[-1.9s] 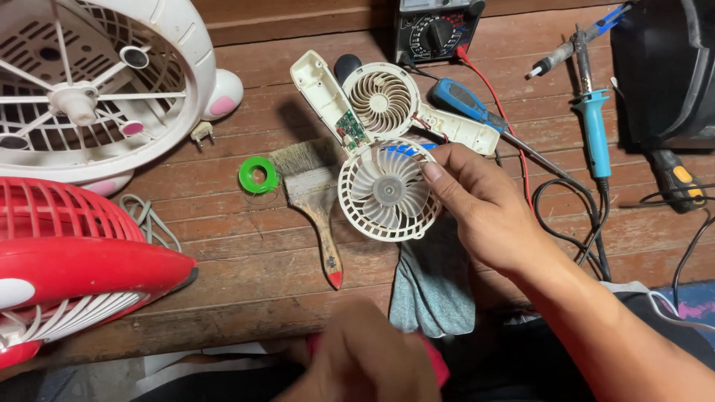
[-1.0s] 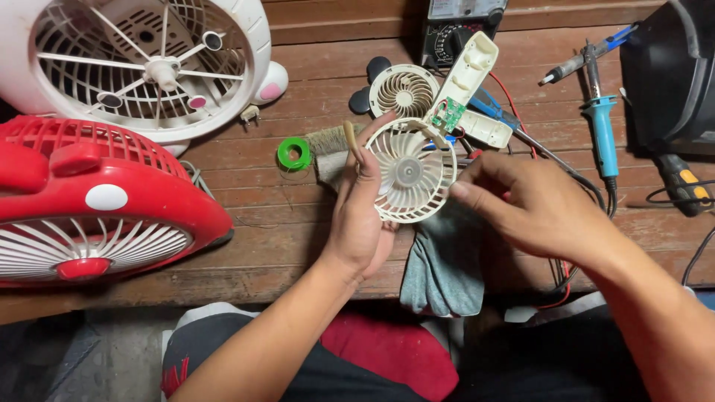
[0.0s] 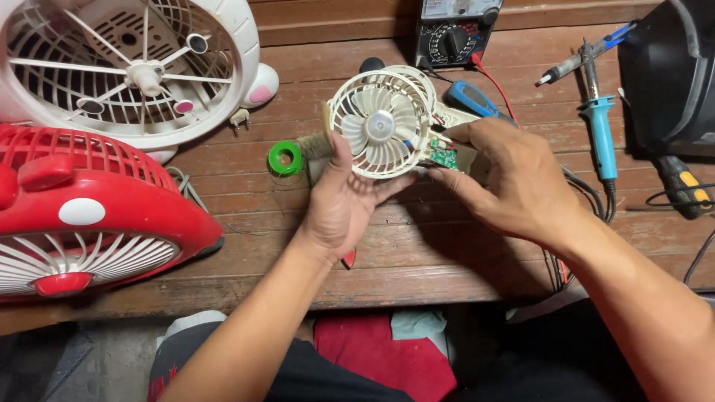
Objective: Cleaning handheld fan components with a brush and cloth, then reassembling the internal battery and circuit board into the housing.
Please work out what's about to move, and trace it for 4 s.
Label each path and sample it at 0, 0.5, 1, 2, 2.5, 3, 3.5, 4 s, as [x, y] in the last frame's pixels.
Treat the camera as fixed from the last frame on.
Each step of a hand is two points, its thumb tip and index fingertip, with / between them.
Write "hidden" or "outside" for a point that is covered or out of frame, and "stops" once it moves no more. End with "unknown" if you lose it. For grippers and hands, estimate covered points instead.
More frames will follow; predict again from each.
white handheld fan half with blades: [391, 132] [352, 137] [357, 149] [343, 153] [353, 157] [355, 160] [340, 149] [312, 137]
small green circuit board: [442, 155] [400, 158] [412, 156] [401, 172] [402, 167] [404, 172] [389, 171] [366, 158]
left hand: [334, 140]/[382, 120] [363, 143]/[384, 111] [375, 157]/[379, 126] [383, 158]/[372, 131] [375, 158]/[372, 128] [388, 163]/[380, 135] [380, 158]/[366, 126] [359, 145]/[332, 111]
right hand: [435, 175]/[450, 142] [409, 181]/[422, 141] [429, 157]/[431, 162] [414, 181]/[415, 161] [411, 184]/[409, 159] [412, 190]/[414, 162] [401, 189]/[402, 166] [481, 145]/[491, 136]

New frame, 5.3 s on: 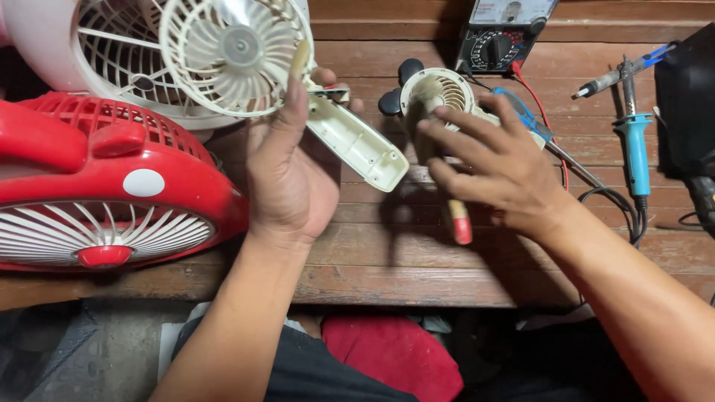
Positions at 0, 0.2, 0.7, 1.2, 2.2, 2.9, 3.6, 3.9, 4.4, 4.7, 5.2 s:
white handheld fan half with blades: [263, 69] [339, 101] [403, 156] [397, 148] [395, 142] [398, 134] [406, 139] [408, 138] [416, 154] [422, 156] [396, 146]
small green circuit board: [333, 93] [405, 125] [464, 185] [460, 182] [452, 178] [448, 173] [453, 181] [457, 164] [456, 179] [460, 187] [441, 164]
paintbrush with red-tipped handle: [444, 162] [564, 121] [600, 145] [568, 168] [582, 132] [584, 117] [500, 179] [504, 168] [513, 172] [508, 168] [557, 133]
left hand: [302, 89]/[309, 56] [393, 139]/[380, 101] [469, 205]/[466, 169] [451, 197]/[448, 167] [452, 193]/[447, 169] [443, 160]/[438, 144] [442, 168]/[440, 139] [441, 164]/[440, 135] [442, 170]/[450, 145] [453, 187]/[459, 166] [432, 170]/[435, 148]
right hand: [448, 177]/[435, 167] [550, 146]/[571, 120] [620, 173]/[650, 143] [586, 192]/[603, 163] [613, 152]/[638, 119] [619, 121]/[645, 91] [472, 192]/[466, 175] [484, 171]/[485, 175] [467, 175]/[465, 196] [466, 178]/[453, 186] [557, 107]/[521, 128]

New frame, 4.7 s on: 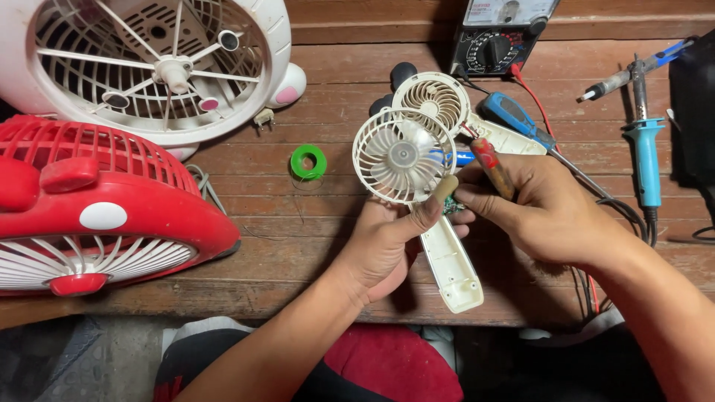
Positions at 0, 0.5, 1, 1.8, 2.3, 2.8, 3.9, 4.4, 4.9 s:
white handheld fan half with blades: [411, 171] [384, 160] [371, 158] [382, 157] [381, 156] [380, 152] [330, 122] [346, 116] [344, 121]
small green circuit board: [451, 204] [431, 179] [417, 170] [428, 176] [425, 173] [422, 169] [385, 141] [400, 141] [399, 144]
paintbrush with red-tipped handle: [503, 184] [555, 149] [548, 133] [547, 140] [549, 127] [556, 131] [509, 197] [477, 214] [483, 212]
left hand: [443, 206]/[452, 180] [421, 187]/[426, 161] [410, 179]/[400, 146] [419, 182]/[417, 156] [415, 177]/[410, 147] [410, 174]/[406, 143] [364, 141]/[362, 110] [376, 143]/[376, 109] [377, 146]/[381, 110]
right hand: [458, 195]/[445, 202] [554, 122]/[517, 141] [582, 128]/[609, 118] [544, 134]/[575, 126] [556, 129]/[586, 122] [559, 121]/[583, 113] [540, 208]/[523, 178] [476, 214]/[477, 209] [475, 215]/[482, 211]

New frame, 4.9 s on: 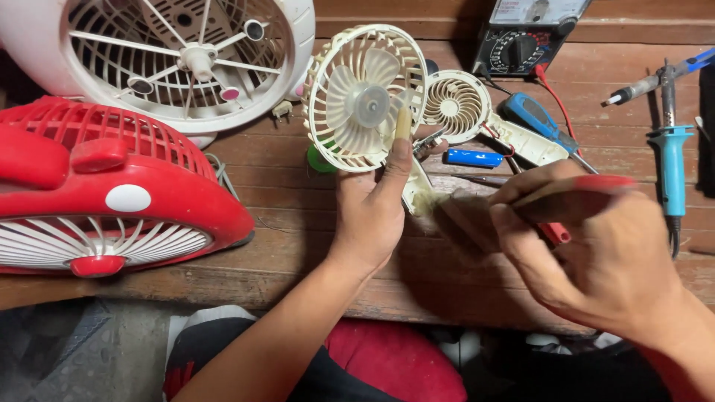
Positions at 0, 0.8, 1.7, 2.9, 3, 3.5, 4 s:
white handheld fan half with blades: [373, 114] [384, 114] [269, 78] [415, 119] [420, 114] stops
small green circuit board: [428, 140] [432, 147] [338, 95] [446, 153] [450, 149] [447, 147] [461, 146]
paintbrush with red-tipped handle: [514, 212] [504, 224] [381, 176] [371, 172] stops
blue cylindrical battery: [474, 159] [474, 159] [474, 159] [474, 159] [474, 159] [474, 159] [511, 167]
left hand: [405, 140]/[410, 104] [409, 143]/[413, 107] [302, 96]/[298, 65] [433, 136]/[429, 113] [437, 132]/[433, 116] [436, 124]/[423, 118] [445, 128]/[440, 116]
right hand: [504, 215]/[510, 211] [501, 227]/[493, 211] [388, 214]/[376, 212] [530, 158]/[528, 145] [520, 154]/[531, 142] [512, 146]/[524, 147] [542, 150]/[547, 148]

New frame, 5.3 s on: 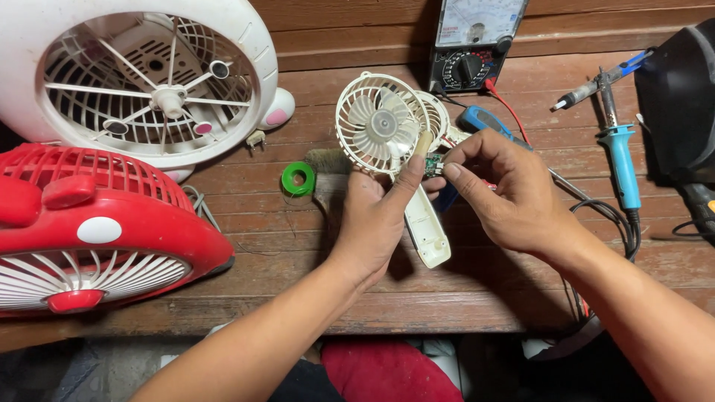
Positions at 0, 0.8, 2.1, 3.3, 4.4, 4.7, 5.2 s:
small green circuit board: [433, 165] [423, 177] [422, 185] [425, 189] hidden hidden hidden
blue cylindrical battery: [447, 197] hidden [464, 196] [459, 221] [461, 227] stops
left hand: [422, 159]/[418, 134] [413, 153]/[408, 147] [419, 160]/[394, 171] [423, 162]/[398, 168] [427, 171]/[404, 155] [425, 171]/[399, 159] [425, 177]/[397, 163]
right hand: [450, 169]/[451, 171] [447, 189]/[448, 187] [441, 196]/[441, 197] [440, 193]/[448, 196] [441, 187]/[451, 195] [437, 180]/[446, 187] [435, 187]/[440, 192]

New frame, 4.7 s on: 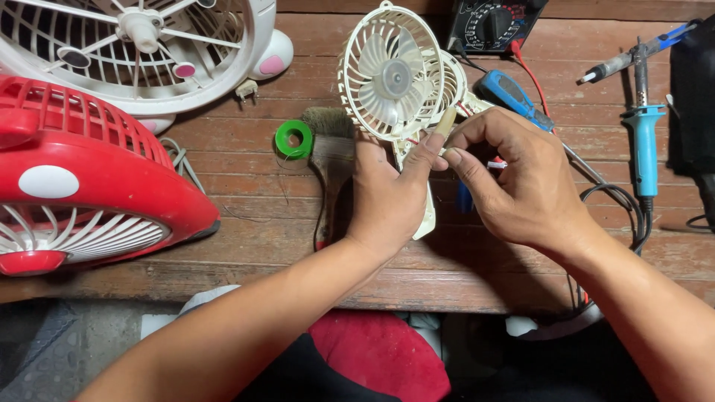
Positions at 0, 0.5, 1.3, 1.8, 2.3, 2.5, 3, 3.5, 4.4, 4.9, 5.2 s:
white handheld fan half with blades: [394, 93] [389, 103] [401, 92] [394, 92] [405, 98] [409, 99] [391, 94] [371, 90] stops
small green circuit board: hidden hidden [444, 133] [442, 135] [450, 141] [452, 138] [454, 132] [434, 120] [431, 128] stops
blue cylindrical battery: [465, 198] [463, 204] [491, 163] [476, 163] [489, 158] [501, 158] [489, 160] [475, 159] [486, 162] [464, 165] [467, 158]
left hand: [436, 138]/[408, 123] [435, 145]/[405, 127] [428, 126]/[410, 104] [431, 125]/[399, 91] [438, 133]/[409, 94] [431, 128]/[419, 100] [427, 134]/[425, 104] [405, 125]/[391, 116] [433, 130]/[400, 96] [421, 121]/[394, 84] [410, 122]/[398, 98]
right hand: [449, 149]/[458, 158] [445, 157]/[450, 163] [456, 153]/[464, 149] [451, 174]/[462, 142] [450, 168]/[458, 154] [456, 165]/[467, 142] [470, 171]/[471, 138] [464, 173]/[457, 123] [455, 169]/[455, 132] [454, 177]/[442, 136] [459, 166]/[453, 127]

